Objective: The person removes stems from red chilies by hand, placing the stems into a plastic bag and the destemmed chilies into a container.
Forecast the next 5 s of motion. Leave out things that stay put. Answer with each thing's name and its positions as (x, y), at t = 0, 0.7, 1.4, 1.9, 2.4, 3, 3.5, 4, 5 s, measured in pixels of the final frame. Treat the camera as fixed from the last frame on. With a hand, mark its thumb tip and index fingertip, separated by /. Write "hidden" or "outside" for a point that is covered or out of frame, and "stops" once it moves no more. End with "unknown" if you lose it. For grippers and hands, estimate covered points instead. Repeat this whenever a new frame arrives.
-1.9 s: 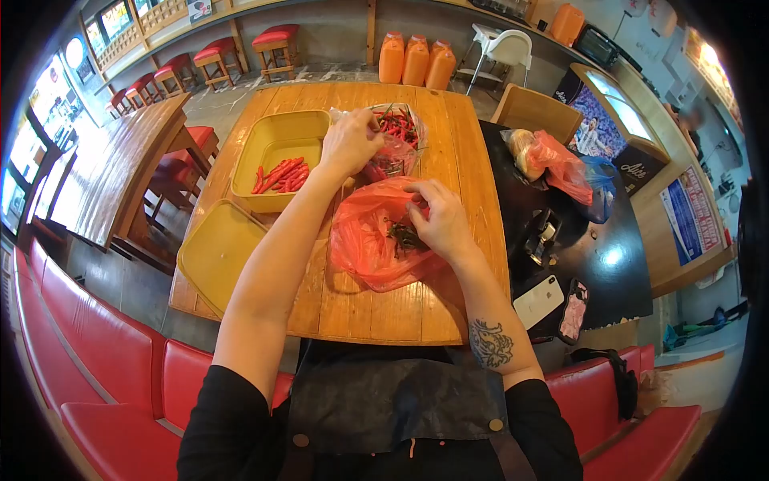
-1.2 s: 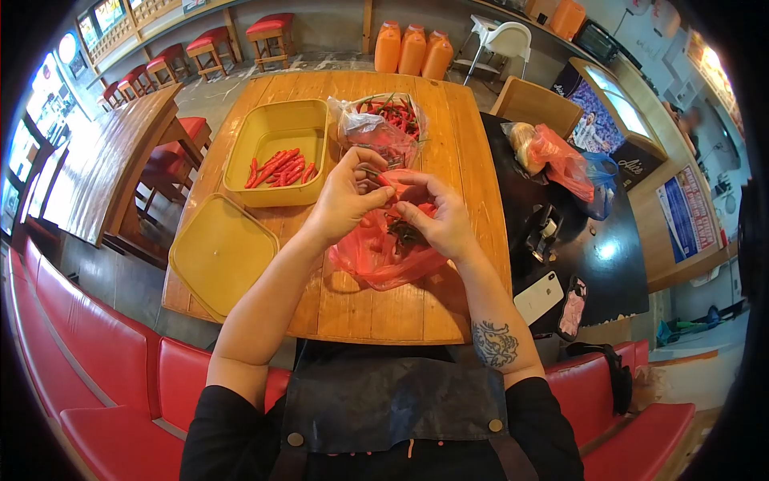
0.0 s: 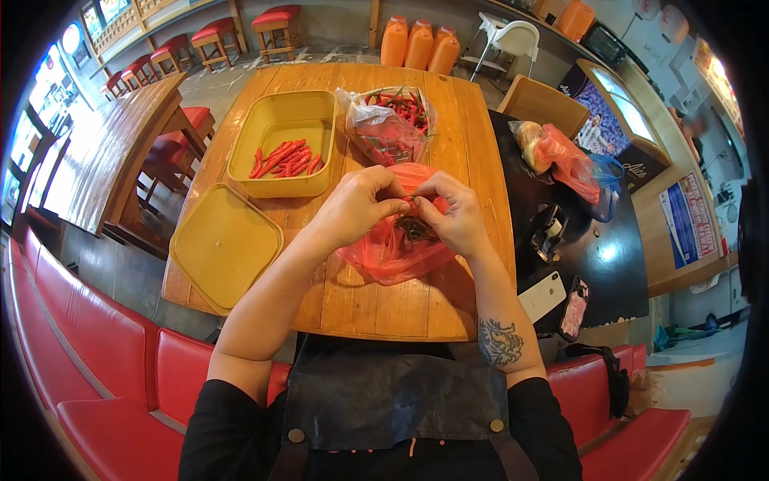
red chili: (401, 198) (381, 182) hidden hidden hidden hidden hidden hidden hidden
red chili: hidden hidden hidden hidden (385, 124) (415, 184) (410, 188) (407, 191) hidden
left hand: (403, 207)/(397, 198) (380, 186)/(385, 174) (327, 135)/(332, 127) (384, 138)/(386, 128) (383, 124)/(377, 116) (411, 176)/(402, 171) (411, 197)/(411, 183) (407, 197)/(407, 185) (313, 133)/(310, 125)
right hand: (419, 199)/(419, 195) (429, 197)/(428, 201) (414, 213)/(416, 209) (407, 215)/(406, 207) (409, 209)/(410, 204) (411, 196)/(413, 178) (426, 186)/(427, 183) (422, 191)/(421, 188) (411, 214)/(417, 213)

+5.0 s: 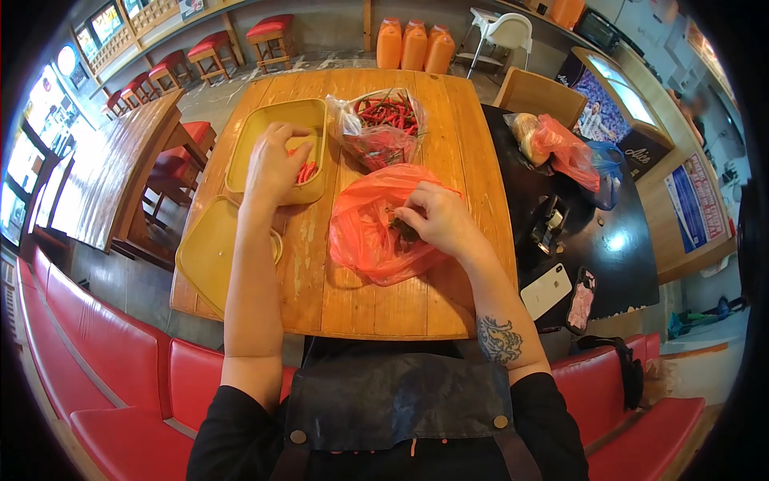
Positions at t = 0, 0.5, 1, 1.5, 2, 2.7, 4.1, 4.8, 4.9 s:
red chili: hidden hidden hidden hidden (397, 185) (380, 186) hidden hidden hidden
left hand: (303, 141)/(300, 134) (397, 119)/(396, 109) (403, 124)/(400, 118) (425, 176)/(427, 164) (398, 192)/(398, 185) (384, 196)/(389, 188) (380, 132)/(377, 127) (395, 197)/(388, 189) (401, 205)/(394, 195)
right hand: (404, 214)/(410, 212) (403, 219)/(404, 213) (405, 203)/(410, 200) (415, 180)/(419, 165) (413, 185)/(412, 184) (416, 191)/(415, 194) (404, 209)/(399, 204) (414, 178)/(410, 172) (414, 180)/(410, 174)

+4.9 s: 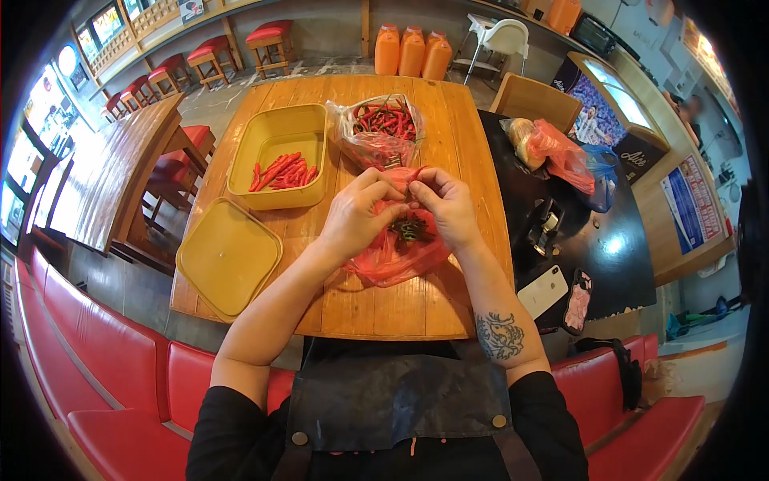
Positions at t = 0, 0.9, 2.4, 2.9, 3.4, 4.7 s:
red chili: hidden hidden hidden hidden (387, 161) (375, 185)
left hand: (400, 208)/(393, 198) (389, 197)/(392, 195) (324, 152)/(324, 138) (405, 143)/(400, 135) (388, 156)/(385, 152) (373, 181)/(376, 176)
right hand: (412, 183)/(409, 178) (406, 195)/(405, 200) (407, 207)/(410, 203) (401, 208)/(407, 202) (413, 181)/(419, 166) (412, 192)/(410, 195)

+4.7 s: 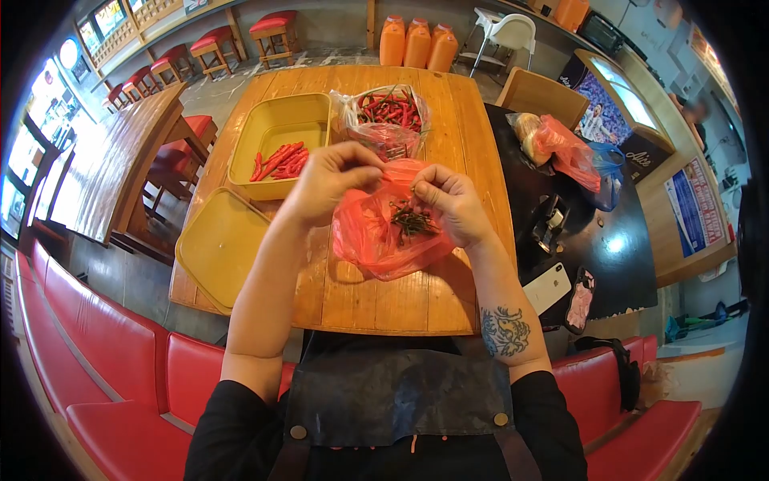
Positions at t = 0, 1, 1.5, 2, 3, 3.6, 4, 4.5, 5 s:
red chili: hidden hidden (391, 108) (402, 166) (404, 176) (392, 177) (293, 147) hidden hidden
left hand: (377, 172)/(380, 167) (398, 133)/(390, 127) (398, 115)/(389, 114) (392, 169)/(390, 160) (406, 180)/(401, 172) (401, 176)/(387, 173) (290, 145)/(283, 144) (376, 137)/(384, 130) (375, 143)/(382, 137)
right hand: (417, 184)/(415, 187) (404, 203)/(409, 198) (403, 204)/(408, 198) (414, 179)/(418, 168) (418, 181)/(423, 177) (426, 173)/(432, 175) (410, 199)/(412, 196) (402, 203)/(406, 197) (401, 203)/(405, 198)

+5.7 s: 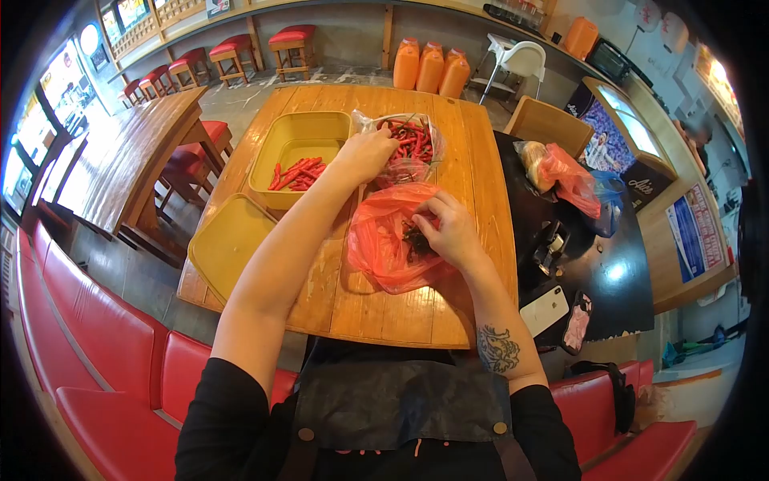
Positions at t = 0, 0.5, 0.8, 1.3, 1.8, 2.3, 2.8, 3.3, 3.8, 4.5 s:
red chili: hidden (397, 191) (400, 196) (406, 203) (406, 208) (375, 171) hidden hidden hidden hidden
red chili: hidden hidden hidden hidden hidden hidden hidden hidden (408, 162) (411, 202)
left hand: (381, 161)/(384, 155) (408, 194)/(405, 187) (407, 198)/(404, 192) (410, 210)/(407, 201) (415, 211)/(404, 204) (376, 177)/(373, 166) (371, 153)/(369, 141) (398, 152)/(390, 144) (413, 172)/(412, 168) (414, 205)/(416, 201)
right hand: (416, 219)/(421, 215) (425, 201)/(431, 185) (426, 204)/(428, 197) (423, 211)/(425, 204) (423, 213)/(431, 211) (427, 208)/(432, 207) (421, 218)/(420, 212) (416, 220)/(418, 214) (426, 199)/(430, 184) (427, 208)/(429, 205)

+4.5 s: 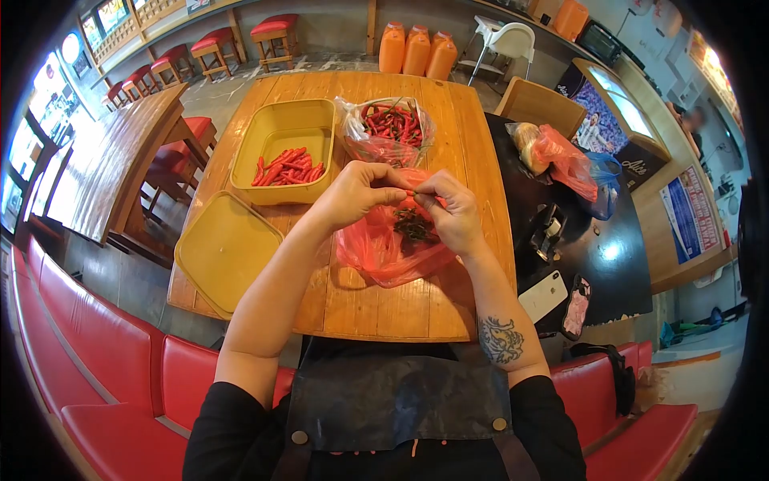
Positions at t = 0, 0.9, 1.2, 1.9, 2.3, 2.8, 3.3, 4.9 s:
red chili: hidden hidden hidden hidden hidden (388, 158) (400, 185) hidden
left hand: (405, 195)/(407, 189) (292, 154)/(293, 143) (380, 131)/(380, 120) (376, 129)/(372, 123) (379, 139)/(379, 132) (387, 160)/(382, 161) (397, 175)/(394, 178) (369, 154)/(366, 147)
right hand: (419, 196)/(420, 193) (407, 211)/(411, 209) (405, 215)/(407, 213) (406, 211)/(408, 203) (408, 205)/(410, 196) (418, 185)/(425, 167) (416, 194)/(425, 192) unknown

